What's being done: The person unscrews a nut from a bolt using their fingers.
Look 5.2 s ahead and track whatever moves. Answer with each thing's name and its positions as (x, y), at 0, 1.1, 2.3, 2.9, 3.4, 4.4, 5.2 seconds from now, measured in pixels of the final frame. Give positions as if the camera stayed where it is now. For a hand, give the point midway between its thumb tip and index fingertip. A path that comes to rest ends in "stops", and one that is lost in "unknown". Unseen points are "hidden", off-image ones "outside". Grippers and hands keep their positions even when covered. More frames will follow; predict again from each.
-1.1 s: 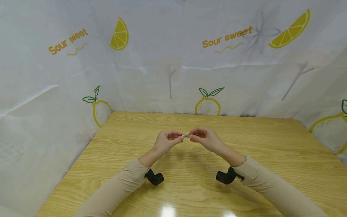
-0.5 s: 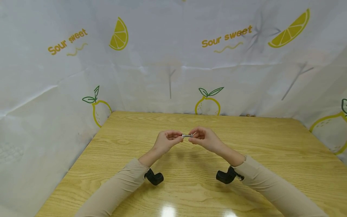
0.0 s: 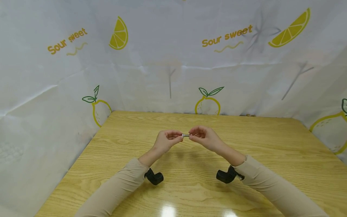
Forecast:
silver metal bolt: (185, 136) (185, 136) (185, 137) (183, 141) (181, 144) (180, 147) (180, 148)
small silver nut: (191, 135) (190, 136) (193, 137) (201, 142) (206, 146) (209, 150) (208, 151)
left hand: (187, 137) (187, 137) (186, 138) (184, 141) (182, 145) (181, 147) (181, 148)
right hand: (193, 136) (193, 137) (196, 139) (204, 144) (209, 148) (212, 152) (212, 152)

